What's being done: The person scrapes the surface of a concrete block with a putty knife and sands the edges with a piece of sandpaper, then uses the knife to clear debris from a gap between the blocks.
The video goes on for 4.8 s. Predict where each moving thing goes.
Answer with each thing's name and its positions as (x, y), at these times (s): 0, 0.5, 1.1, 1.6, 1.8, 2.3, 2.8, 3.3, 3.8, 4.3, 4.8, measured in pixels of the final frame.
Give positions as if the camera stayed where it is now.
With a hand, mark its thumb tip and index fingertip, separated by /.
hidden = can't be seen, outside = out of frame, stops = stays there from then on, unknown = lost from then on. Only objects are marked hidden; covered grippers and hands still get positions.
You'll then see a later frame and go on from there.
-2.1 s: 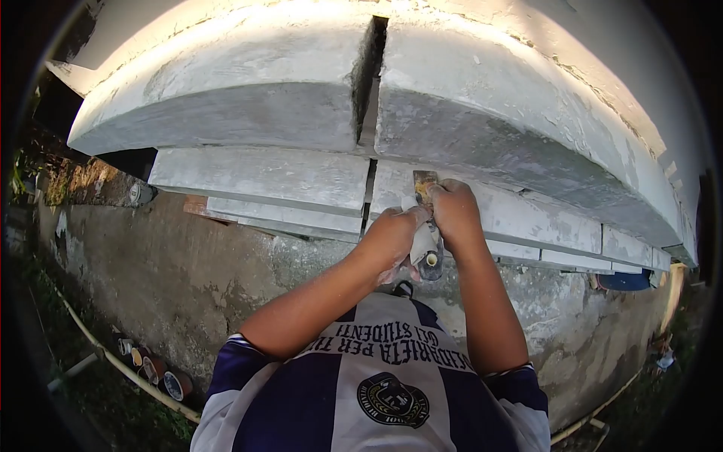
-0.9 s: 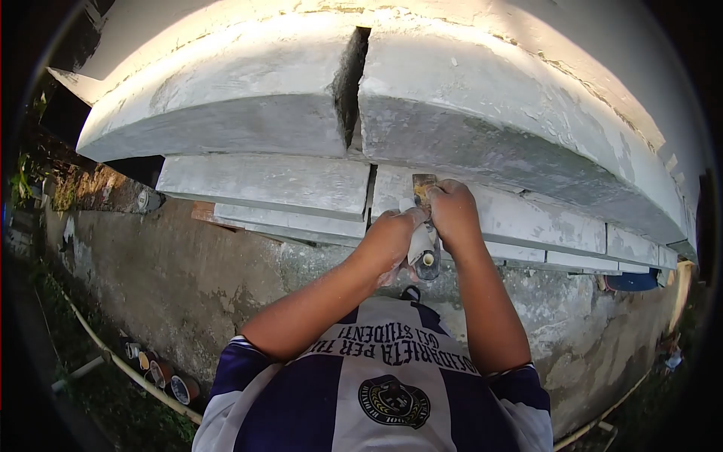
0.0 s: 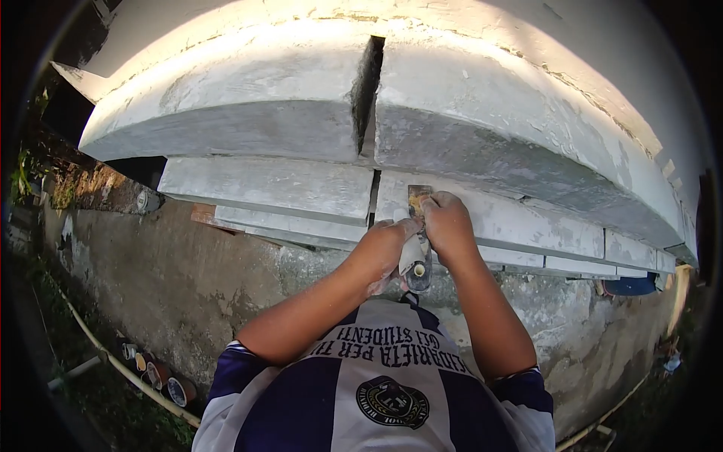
rusty putty knife with black handle: (419, 237) (456, 265) (466, 269) (468, 265) (469, 264) (468, 265) (468, 270) (465, 270) (466, 267) (469, 276) (481, 259)
pale piece of sandpaper: (409, 254) (444, 274) (452, 277) (456, 274) (457, 274) (459, 275) (456, 283) (452, 286) (450, 270) (453, 271) (465, 249)
left hand: (420, 221)/(427, 235) (452, 250)/(458, 263) (458, 252)/(466, 265) (464, 249)/(468, 266) (467, 248)/(466, 268) (469, 247)/(462, 269) (469, 250)/(461, 270) (462, 256)/(462, 271) (468, 267)/(461, 279) (471, 270)/(465, 293) (482, 252)/(477, 269)
right hand: (425, 196)/(426, 203) (470, 249)/(462, 243) (480, 268)/(478, 254) (478, 272)/(474, 245) (481, 261)/(474, 238) (477, 239)/(461, 246) (485, 243)/(470, 249) (475, 258)/(462, 257) (473, 254)/(463, 255) (478, 256)/(458, 267) (486, 239)/(470, 252)

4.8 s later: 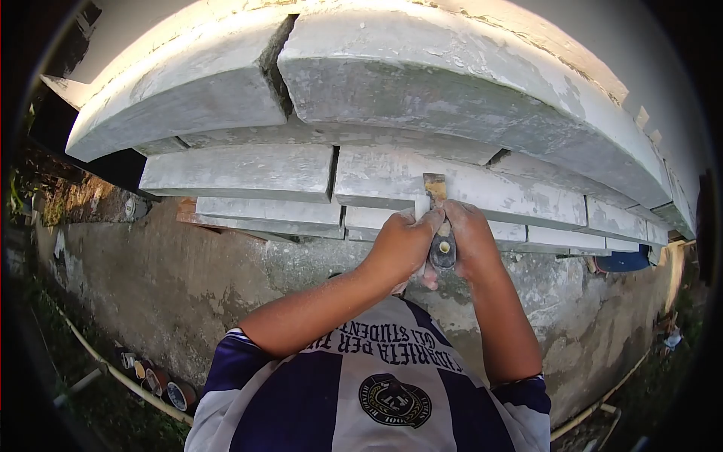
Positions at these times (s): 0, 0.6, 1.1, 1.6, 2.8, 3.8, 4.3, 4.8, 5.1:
rusty putty knife with black handle: (441, 221) (436, 222) (433, 204) (436, 218) (429, 204) (429, 229) (428, 226) (428, 211) (425, 231)
pale piece of sandpaper: (421, 211) (418, 213) (415, 196) (417, 204) (410, 198) (410, 220) (409, 220) (410, 205) (407, 223)
left hand: (438, 212)/(438, 233) (437, 217)/(436, 235) (431, 202)/(434, 218) (433, 209)/(436, 232) (424, 200)/(428, 216) (425, 216)/(429, 241) (423, 215)/(429, 234) (425, 207)/(427, 222) (423, 220)/(426, 239)
right hand: (444, 201)/(429, 216) (438, 200)/(426, 212) (436, 189)/(422, 196) (438, 197)/(422, 205) (433, 186)/(421, 194) (435, 200)/(421, 206) (434, 201)/(422, 210) (430, 191)/(419, 200) (430, 202)/(418, 210)

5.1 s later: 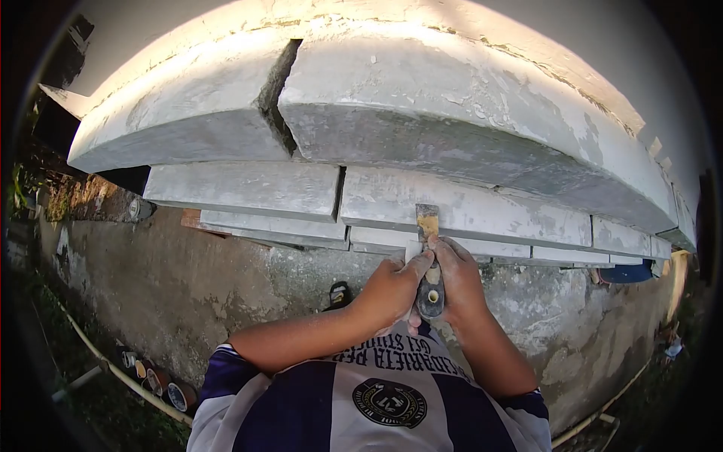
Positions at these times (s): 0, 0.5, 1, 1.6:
rusty putty knife with black handle: (430, 260) (429, 248) (428, 232) (428, 252)
pale piece of sandpaper: (412, 252) (411, 241) (410, 223) (410, 237)
left hand: (428, 251)/(431, 267) (426, 240)/(431, 262) (424, 224)/(430, 243) (425, 238)/(431, 264)
right hand: (436, 231)/(424, 237) (437, 222)/(425, 232) (435, 210)/(422, 219) (434, 226)/(418, 237)

